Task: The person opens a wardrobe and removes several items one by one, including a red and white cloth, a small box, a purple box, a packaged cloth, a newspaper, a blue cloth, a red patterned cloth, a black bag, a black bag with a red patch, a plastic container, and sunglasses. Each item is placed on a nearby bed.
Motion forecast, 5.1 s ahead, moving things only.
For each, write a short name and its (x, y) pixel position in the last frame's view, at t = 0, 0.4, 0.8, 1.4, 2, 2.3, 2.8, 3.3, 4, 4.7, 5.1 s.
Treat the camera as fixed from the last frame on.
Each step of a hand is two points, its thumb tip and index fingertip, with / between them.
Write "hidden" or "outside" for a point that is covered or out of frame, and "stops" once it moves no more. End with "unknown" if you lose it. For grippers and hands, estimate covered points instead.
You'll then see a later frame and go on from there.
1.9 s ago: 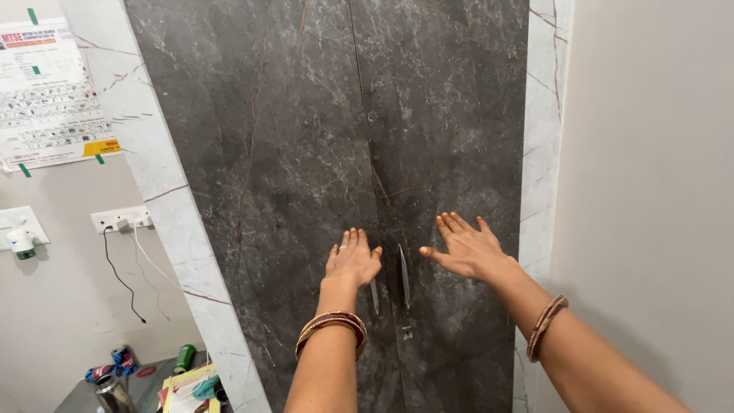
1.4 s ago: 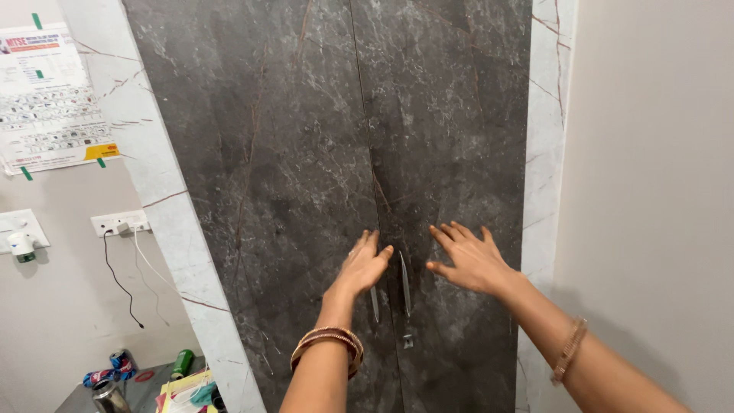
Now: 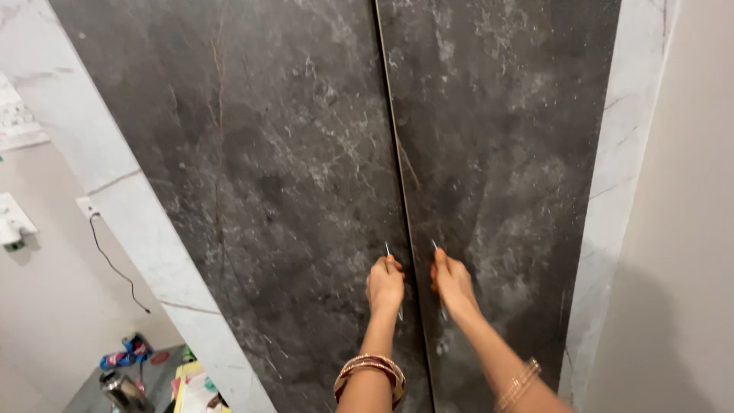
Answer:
grey marble-patterned wardrobe door: (270, 201) (265, 202) (255, 204) (153, 222) outside outside outside outside outside outside outside
grey marble-patterned wardrobe door: (495, 201) (603, 236) outside outside outside outside outside outside outside outside outside
left hand: (389, 255)/(397, 266) (407, 272)/(413, 283) (410, 293)/(418, 306) (325, 359)/(339, 375) outside outside outside outside outside outside outside
right hand: (440, 251)/(435, 278) (610, 362)/(586, 393) outside outside outside outside outside outside outside outside outside

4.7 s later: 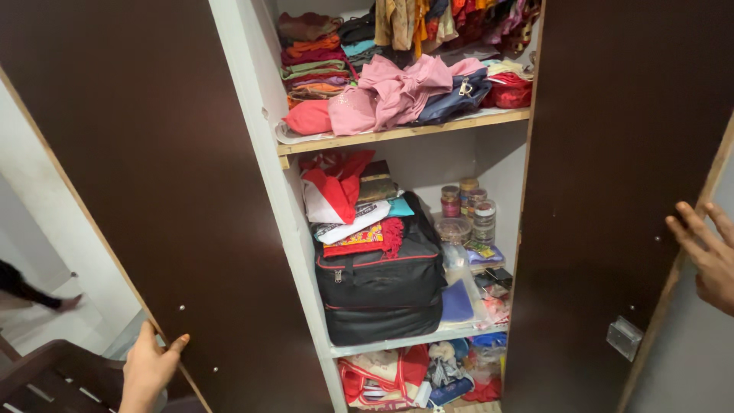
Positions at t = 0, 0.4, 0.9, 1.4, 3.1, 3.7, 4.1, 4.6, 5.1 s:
grey marble-patterned wardrobe door: (158, 189) (158, 191) (165, 184) (170, 183) (188, 169) (200, 157) (204, 152) (217, 144) (217, 144)
grey marble-patterned wardrobe door: (619, 189) (614, 194) (621, 192) (624, 198) (598, 169) (577, 159) (556, 145) (567, 162) (567, 162)
left hand: (186, 336)/(162, 328) (185, 337)/(163, 320) (188, 334)/(167, 321) (189, 330)/(168, 316) (273, 320)/(243, 305) (295, 289)/(288, 282) (315, 266)/(305, 263) (332, 205)/(316, 212) (329, 185)/(311, 199)
right hand: (705, 260)/(669, 216) (702, 264)/(670, 219) (714, 266)/(675, 223) (687, 269)/(669, 224) (604, 275)/(599, 244) (592, 256)/(602, 230) (547, 234)/(556, 224) (483, 217)/(494, 201) (367, 184)/(378, 177)

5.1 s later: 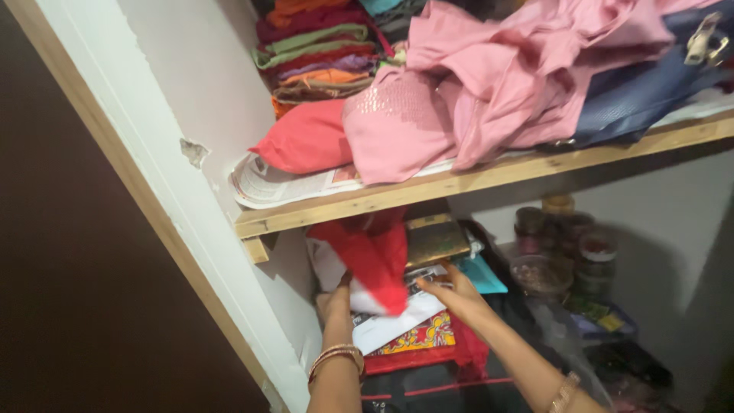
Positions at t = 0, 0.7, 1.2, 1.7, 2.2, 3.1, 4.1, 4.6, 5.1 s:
red and white cloth bag: (365, 262) (404, 274) (503, 391) outside hidden hidden hidden hidden hidden
left hand: (353, 271)/(326, 290) (395, 296)/(383, 278) (447, 363)/(424, 335) outside outside unknown
right hand: (421, 283)/(440, 259) (423, 293)/(434, 272) outside/(566, 411) outside unknown

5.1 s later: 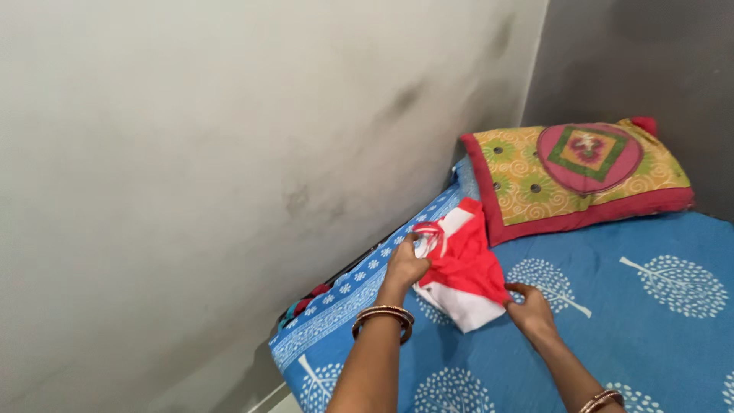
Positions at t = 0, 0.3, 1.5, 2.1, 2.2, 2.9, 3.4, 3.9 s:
left hand: (425, 262)/(415, 236) (403, 268)/(396, 253) outside unknown
right hand: (506, 300)/(506, 282) (459, 288)/(454, 280) outside unknown

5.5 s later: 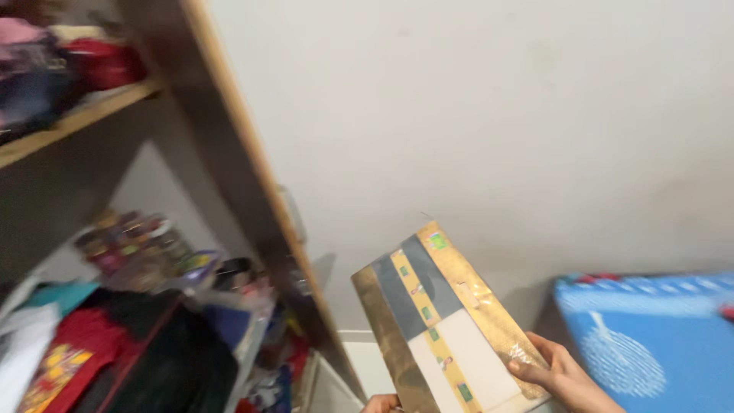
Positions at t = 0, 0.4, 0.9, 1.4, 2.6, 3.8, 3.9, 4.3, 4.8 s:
flat gold-edged box: (442, 327) (616, 373) outside outside outside hidden hidden hidden hidden
left hand: (426, 403)/(429, 405) (530, 406)/(518, 399) outside/(671, 397) outside (605, 220)/(599, 221) (82, 346)/(87, 340) (72, 353)/(79, 346) outside/(6, 380) outside
right hand: (510, 363)/(511, 340) outside outside outside (637, 238)/(619, 231) (177, 331)/(173, 335) (168, 328)/(164, 333) (81, 341)/(78, 345) outside

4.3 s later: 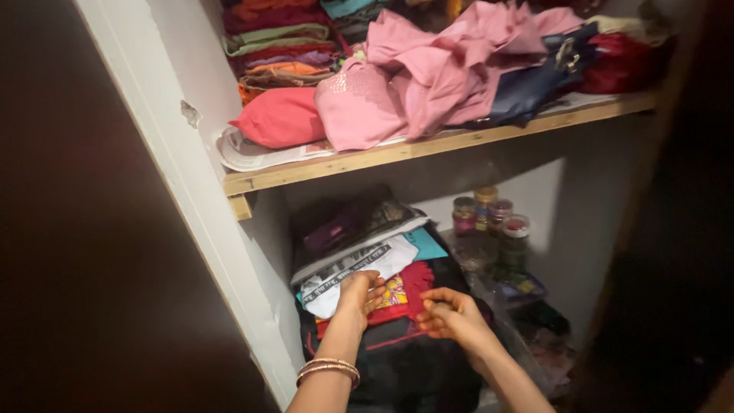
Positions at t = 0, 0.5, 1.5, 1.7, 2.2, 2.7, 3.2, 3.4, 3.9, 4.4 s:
purple box: (333, 229) (327, 222) (319, 233) (317, 235) (328, 239) (372, 275) (506, 361) outside outside hidden
dark patterned cloth in plastic packet: (373, 227) (373, 227) (364, 242) (362, 251) stops
left hand: (374, 275)/(377, 274) (328, 235)/(319, 236) (337, 277)/(336, 276) (327, 278)/(329, 277) (316, 255)/(311, 263) (366, 316)/(344, 295) outside/(450, 358) outside/(500, 397) outside outside
right hand: (428, 304)/(423, 302) (369, 267)/(367, 266) (369, 227)/(378, 225) (351, 229)/(364, 226) (360, 240)/(371, 234) (420, 280)/(432, 279) (575, 410)/(588, 380) outside outside unknown

